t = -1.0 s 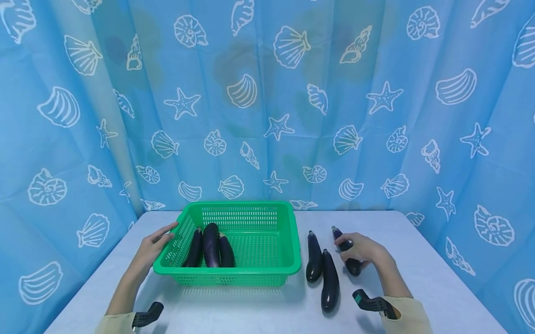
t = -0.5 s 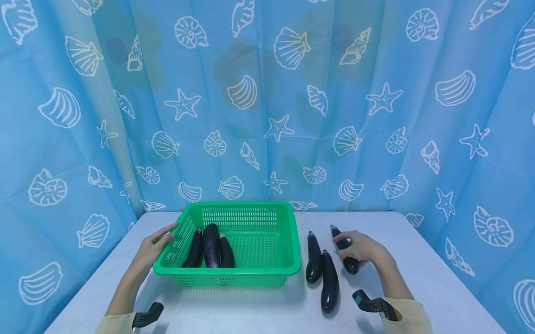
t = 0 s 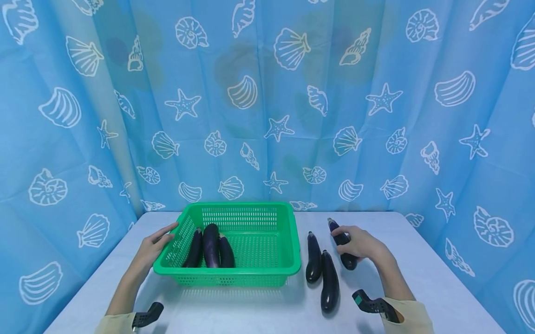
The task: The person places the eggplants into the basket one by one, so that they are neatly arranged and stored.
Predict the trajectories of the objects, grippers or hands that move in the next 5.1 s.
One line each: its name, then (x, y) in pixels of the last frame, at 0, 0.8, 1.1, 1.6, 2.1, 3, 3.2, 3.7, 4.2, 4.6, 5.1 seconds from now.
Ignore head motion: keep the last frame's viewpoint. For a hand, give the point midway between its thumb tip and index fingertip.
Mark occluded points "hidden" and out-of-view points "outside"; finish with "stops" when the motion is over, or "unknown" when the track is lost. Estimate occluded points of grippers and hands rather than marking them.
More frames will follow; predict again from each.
dark eggplant with purple neck: (343, 245) (342, 240) (340, 239) (341, 236) (340, 235) (332, 236) (330, 237) (328, 237) (321, 236) (306, 234) (286, 232)
right hand: (336, 240) (335, 234) (334, 233) (333, 231) (333, 229) (325, 230) (324, 230) (322, 231) (316, 229) (301, 228) (282, 227)

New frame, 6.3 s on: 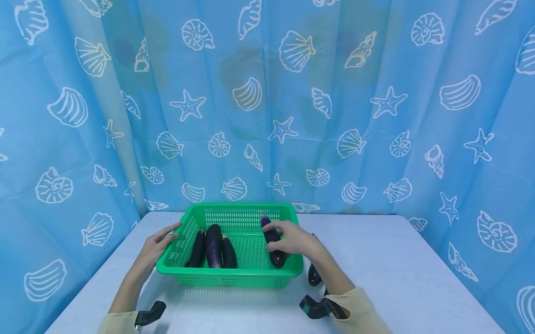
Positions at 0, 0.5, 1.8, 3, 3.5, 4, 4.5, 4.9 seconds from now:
dark eggplant with purple neck: (273, 242) (264, 246) (243, 252) stops
right hand: (268, 236) (259, 240) (240, 249) (239, 250) (241, 250) (243, 249) (243, 248) (248, 247)

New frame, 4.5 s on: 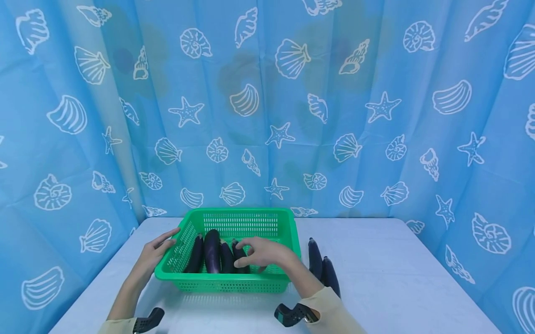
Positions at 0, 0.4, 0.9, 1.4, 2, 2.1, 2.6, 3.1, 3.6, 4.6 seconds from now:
right hand: (241, 253) (247, 252) (255, 247) (264, 244) (277, 239) (280, 238) (294, 234) (302, 241) (312, 248) (325, 261)

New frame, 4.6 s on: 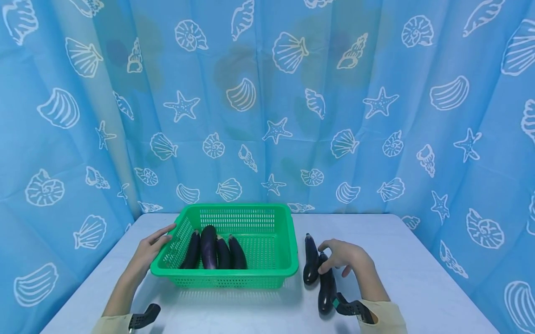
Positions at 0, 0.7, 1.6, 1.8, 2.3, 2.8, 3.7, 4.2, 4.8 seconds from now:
long glossy dark eggplant: (327, 285) (339, 283) (344, 277) (346, 276) (345, 276) (344, 272) (342, 263) (342, 257) (342, 252)
right hand: (321, 257) (329, 258) (334, 258) (335, 259) (335, 261) (334, 256) (333, 250) (333, 243) (334, 236)

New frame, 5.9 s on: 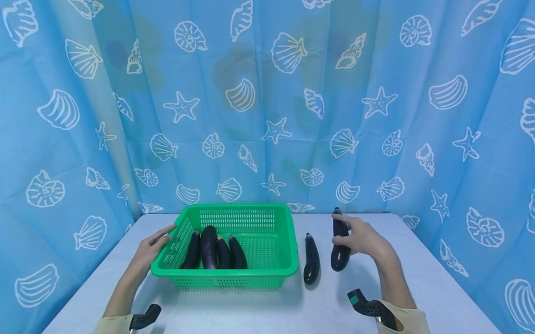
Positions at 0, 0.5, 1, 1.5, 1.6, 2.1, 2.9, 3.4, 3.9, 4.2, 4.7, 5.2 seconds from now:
long glossy dark eggplant: (341, 240) (334, 234) (327, 233) (318, 234) (315, 235) (307, 238) (290, 240) (283, 238) (279, 239) (275, 238) (269, 240) (261, 243)
right hand: (334, 225) (331, 219) (324, 219) (314, 219) (312, 220) (303, 222) (285, 224) (279, 223) (275, 222) (271, 223) (264, 227) (255, 231)

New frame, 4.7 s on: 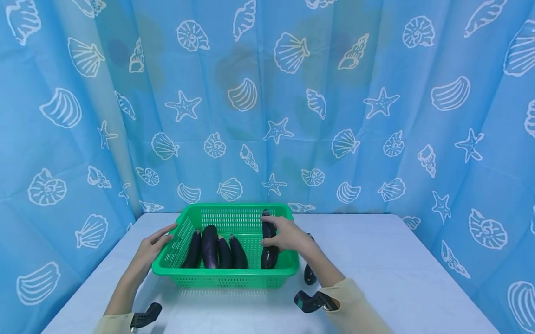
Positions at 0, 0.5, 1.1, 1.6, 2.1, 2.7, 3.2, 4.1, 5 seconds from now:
long glossy dark eggplant: (270, 240) (262, 243) (255, 247) (254, 249) (253, 251) stops
right hand: (265, 227) (256, 230) (252, 235) (250, 239) (249, 242) (250, 247) (250, 248) (252, 243) (252, 239)

